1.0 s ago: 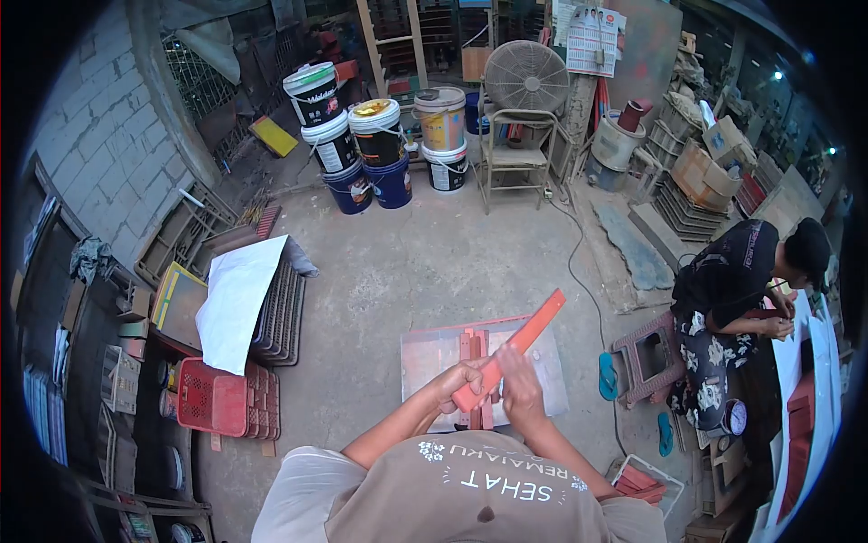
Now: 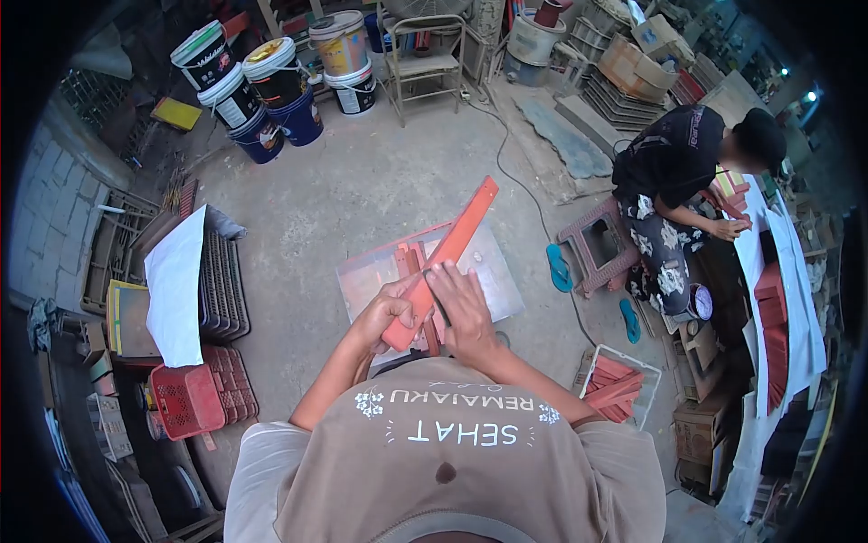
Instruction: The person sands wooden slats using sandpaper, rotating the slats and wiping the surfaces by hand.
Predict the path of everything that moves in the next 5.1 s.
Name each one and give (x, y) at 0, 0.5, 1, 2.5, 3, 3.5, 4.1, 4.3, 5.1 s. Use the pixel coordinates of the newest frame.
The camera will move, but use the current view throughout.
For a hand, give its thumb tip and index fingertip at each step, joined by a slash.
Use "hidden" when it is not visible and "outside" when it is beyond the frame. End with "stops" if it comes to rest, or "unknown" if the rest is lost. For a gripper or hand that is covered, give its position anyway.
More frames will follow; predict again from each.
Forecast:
long red wooden slat: (441, 263) (448, 265) (447, 263) (429, 265) (423, 257) (426, 260) (443, 275) (432, 265) (409, 246)
small dark sandpaper piece: (437, 295) hidden hidden (464, 248) (450, 250) (441, 262) hidden hidden hidden
left hand: (407, 320)/(436, 274) (405, 324)/(438, 278) (405, 328)/(437, 275) (391, 321)/(432, 276) (389, 316)/(424, 268) (405, 319)/(423, 258) (407, 337)/(442, 286) (406, 327)/(432, 268) (393, 243)/(420, 249)
right hand: (448, 309)/(431, 276) (456, 298)/(438, 268) (469, 275)/(451, 242) (467, 267)/(458, 236) (453, 283)/(431, 261) (448, 292)/(423, 263) (497, 250)/(485, 211) (465, 280)/(453, 238) (428, 310)/(405, 270)

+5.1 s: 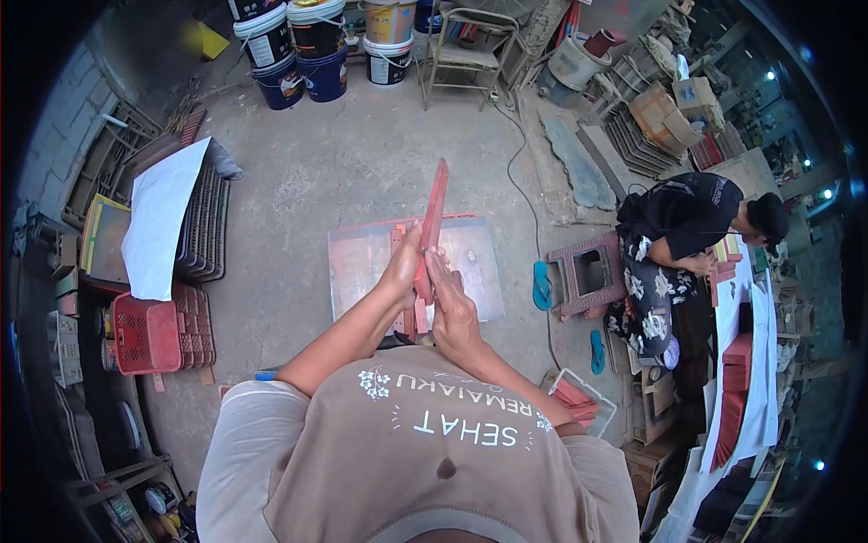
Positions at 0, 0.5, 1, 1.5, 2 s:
long red wooden slat: (431, 231) (427, 215) (412, 198) (417, 200) (435, 211)
small dark sandpaper piece: hidden hidden (422, 257) (419, 277) (425, 242)
left hand: (417, 224)/(440, 236) (415, 214)/(430, 209) (410, 234)/(403, 199) (383, 200)/(411, 203) (386, 203)/(443, 213)
right hand: (441, 300)/(430, 255) (434, 299)/(415, 259) (449, 280)/(423, 245) (436, 304)/(400, 275) (449, 265)/(428, 230)

